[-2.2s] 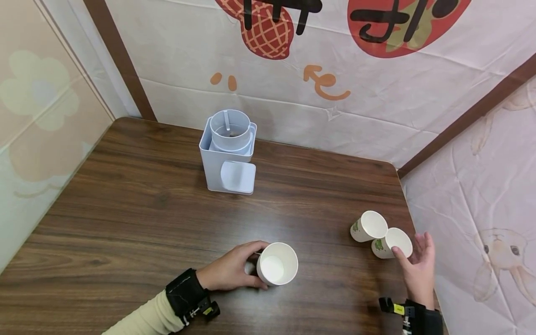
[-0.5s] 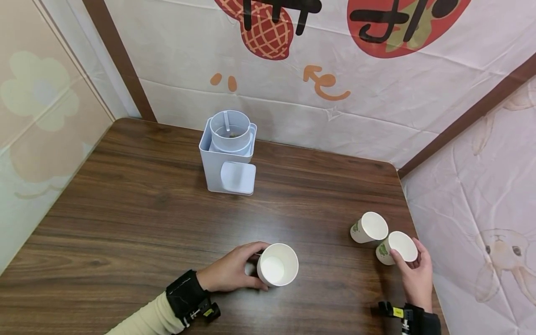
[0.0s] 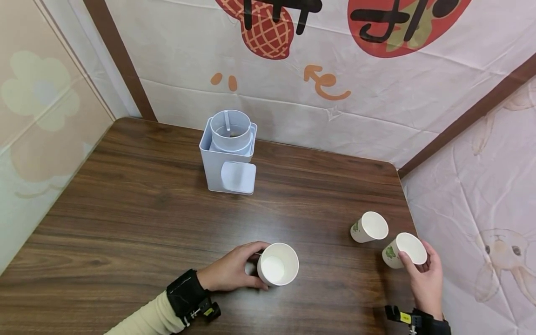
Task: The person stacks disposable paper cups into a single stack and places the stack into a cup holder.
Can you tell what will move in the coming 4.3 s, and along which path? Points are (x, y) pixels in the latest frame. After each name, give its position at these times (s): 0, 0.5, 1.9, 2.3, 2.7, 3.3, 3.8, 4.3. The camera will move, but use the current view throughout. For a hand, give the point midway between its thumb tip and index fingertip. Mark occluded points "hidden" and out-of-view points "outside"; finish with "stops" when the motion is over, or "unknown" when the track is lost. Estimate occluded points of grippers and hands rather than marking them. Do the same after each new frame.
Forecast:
stack of white paper cups: (277, 266) (277, 266) (277, 265) (275, 266) (267, 269) (266, 271) (269, 271) (273, 270)
white paper cup with green print: (405, 251) (410, 245) (340, 236) (308, 249) (291, 258) (287, 259) (283, 260) (281, 261)
right hand: (399, 246) (406, 242) (335, 235) (301, 249) (284, 257) (279, 258) (273, 259) (269, 260)

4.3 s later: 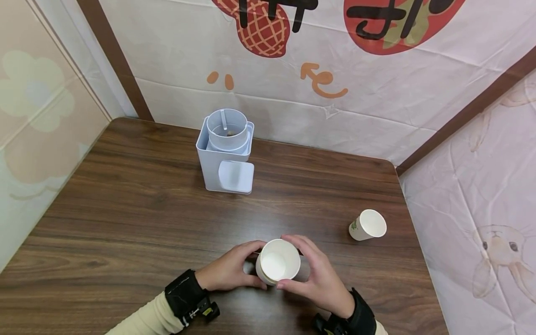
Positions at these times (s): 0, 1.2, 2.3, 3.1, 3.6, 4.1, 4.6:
right hand: (267, 260) (268, 259) (302, 240) (363, 214) (374, 214) (364, 221) (361, 222)

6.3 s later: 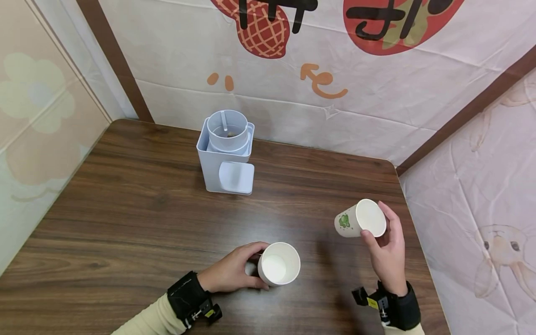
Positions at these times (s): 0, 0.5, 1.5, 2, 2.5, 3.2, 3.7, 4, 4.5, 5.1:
stack of white paper cups: (279, 265) (279, 265) (277, 266) (272, 268) (268, 269) (272, 269) (277, 266) stops
white paper cup with green print: (360, 220) (354, 220) (309, 243) (297, 251) (290, 256) (285, 258) (283, 260) (282, 262) (281, 262) hidden
right hand: (359, 217) (352, 218) (307, 242) (291, 251) (282, 256) (274, 258) stops

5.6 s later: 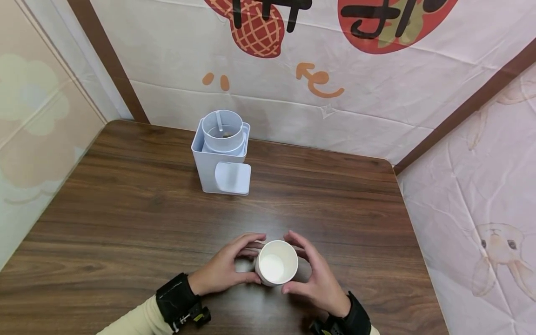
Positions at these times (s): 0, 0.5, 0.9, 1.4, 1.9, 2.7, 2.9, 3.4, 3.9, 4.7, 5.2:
stack of white paper cups: (276, 264) (276, 265) (275, 263) (271, 253) (263, 235) (248, 180) (246, 168) (240, 125) (232, 90) (219, 91) (219, 103)
left hand: (253, 258) (253, 264) (254, 263) (249, 254) (241, 237) (226, 179) (224, 166) (217, 121) (211, 80) (198, 83) (201, 101)
right hand: (275, 260) (268, 268) (267, 265) (263, 255) (255, 235) (244, 178) (243, 165) (238, 123) (233, 85) (216, 88) (216, 104)

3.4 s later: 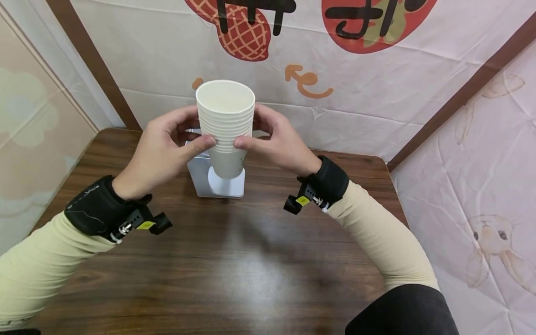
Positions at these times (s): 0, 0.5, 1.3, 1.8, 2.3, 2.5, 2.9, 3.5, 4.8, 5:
stack of white paper cups: (226, 128) (217, 94) (205, 96) (207, 107) (208, 107) (208, 107) (209, 111) (209, 115) stops
left hand: (204, 125) (196, 85) (185, 89) (189, 105) (191, 106) (191, 108) (193, 115) (192, 124) (187, 104) (187, 104)
right hand: (225, 126) (218, 89) (203, 92) (205, 108) (205, 109) (206, 109) (206, 115) (206, 124) (212, 106) (211, 106)

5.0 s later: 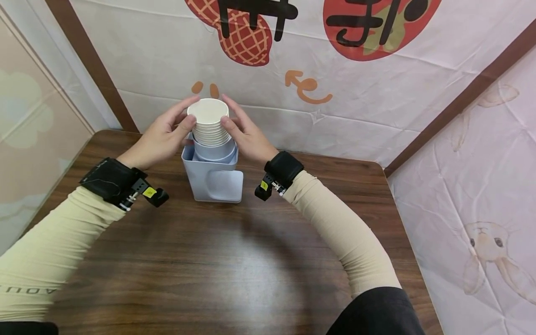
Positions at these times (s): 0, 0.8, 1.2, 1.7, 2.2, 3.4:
left hand: (188, 108) (189, 110) (190, 114) (193, 123) stops
right hand: (212, 109) (210, 110) (210, 115) (211, 123) (211, 124) (211, 129)

